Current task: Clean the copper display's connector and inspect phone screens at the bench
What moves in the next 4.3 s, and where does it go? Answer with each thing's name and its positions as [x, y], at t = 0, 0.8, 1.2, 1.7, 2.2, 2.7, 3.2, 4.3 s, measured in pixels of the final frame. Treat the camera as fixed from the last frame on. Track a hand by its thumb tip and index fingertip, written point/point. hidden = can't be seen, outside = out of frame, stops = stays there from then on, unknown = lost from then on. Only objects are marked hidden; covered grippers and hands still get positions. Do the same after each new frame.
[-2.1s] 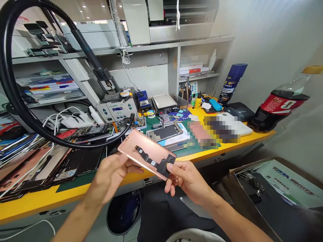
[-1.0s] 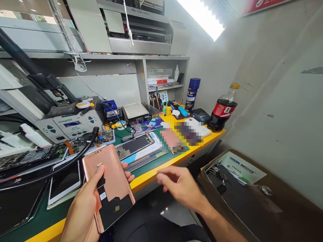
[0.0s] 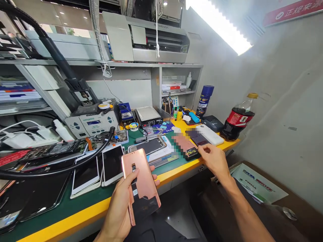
copper-backed display with black flex cable: [141, 185] [144, 211] hidden hidden hidden hidden hidden [174, 186]
copper-backed display with yellow connector: [186, 146] [156, 181] [148, 190] [144, 193] [147, 193] [145, 194] [147, 190] hidden
left hand: [143, 170]/[148, 165] [134, 172]/[144, 161] [137, 177]/[151, 169] [137, 180]/[153, 172] [139, 184]/[156, 175] [137, 180]/[154, 173] [138, 176]/[156, 169] [163, 173]/[159, 170]
right hand: [199, 147]/[198, 151] [176, 186]/[176, 176] [166, 200]/[169, 189] [164, 205]/[165, 196] [165, 204]/[169, 192] [162, 210]/[164, 197] [161, 209]/[159, 220] [169, 207]/[168, 222]

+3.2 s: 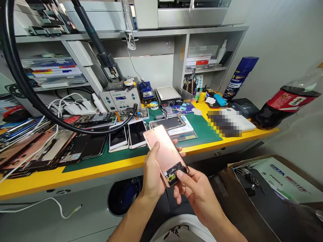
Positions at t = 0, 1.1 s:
left hand: [159, 142]/[175, 141] [183, 142]/[179, 140]
right hand: [178, 170]/[175, 179] [184, 174]/[182, 183]

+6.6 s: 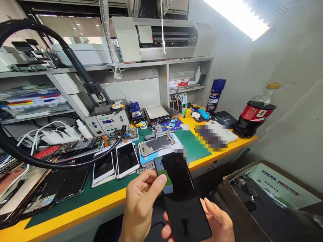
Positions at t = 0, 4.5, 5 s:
black phone screen with silver backplate and blue sticker: hidden [168, 178] [163, 183]
left hand: [166, 174]/[163, 184] [113, 179]/[115, 165] [110, 181]/[115, 171]
right hand: [201, 199]/[169, 216] [165, 182]/[167, 183] unknown

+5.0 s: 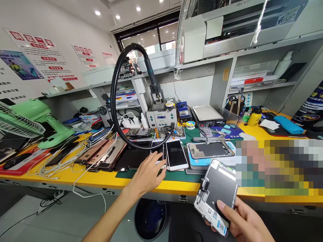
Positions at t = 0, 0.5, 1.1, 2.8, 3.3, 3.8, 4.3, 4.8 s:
black phone screen with silver backplate and blue sticker: [222, 197] [214, 200] [216, 206] hidden [221, 213] [218, 206] [208, 202] [210, 218]
left hand: [163, 169]/[166, 161] [163, 169]/[167, 160] [183, 174]/[189, 162] [169, 141]/[167, 138] [170, 143]/[163, 142] [174, 145]/[169, 142] [201, 189]/[190, 200] [188, 184]/[204, 180]

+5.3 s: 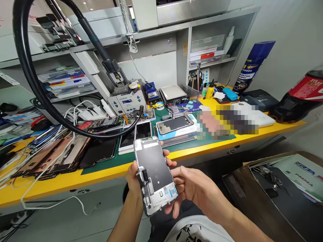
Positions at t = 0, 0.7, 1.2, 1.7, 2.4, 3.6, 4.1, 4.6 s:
black phone screen with silver backplate and blue sticker: [155, 175] [153, 175] [169, 149] [164, 151] [152, 157] [161, 163] [158, 171] [155, 179]
left hand: [136, 161]/[157, 144] [130, 159]/[156, 132] [154, 149]/[157, 147] [150, 154]/[153, 155] [151, 169]/[154, 146] [152, 184]/[164, 165] unknown
right hand: [180, 170]/[164, 182] [190, 206]/[174, 209] [187, 165]/[184, 166] [183, 164]/[178, 164] [177, 170]/[172, 177] [154, 193]/[173, 144] unknown

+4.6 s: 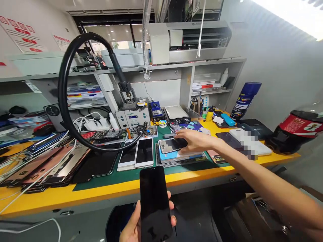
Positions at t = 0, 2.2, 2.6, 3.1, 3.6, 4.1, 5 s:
black phone screen with silver backplate and blue sticker: [155, 204] hidden [157, 200] [150, 190] [140, 204] [140, 199] [134, 209]
black phone screen with dark metal back: [174, 145] [176, 145] [177, 146] [172, 131] [157, 182] [162, 169] [155, 184]
right hand: [182, 153]/[174, 139] [184, 152]/[170, 138] [182, 144]/[172, 139] [173, 133]/[176, 137] [159, 173]/[165, 177] [164, 164]/[166, 166] [156, 175]/[157, 177]

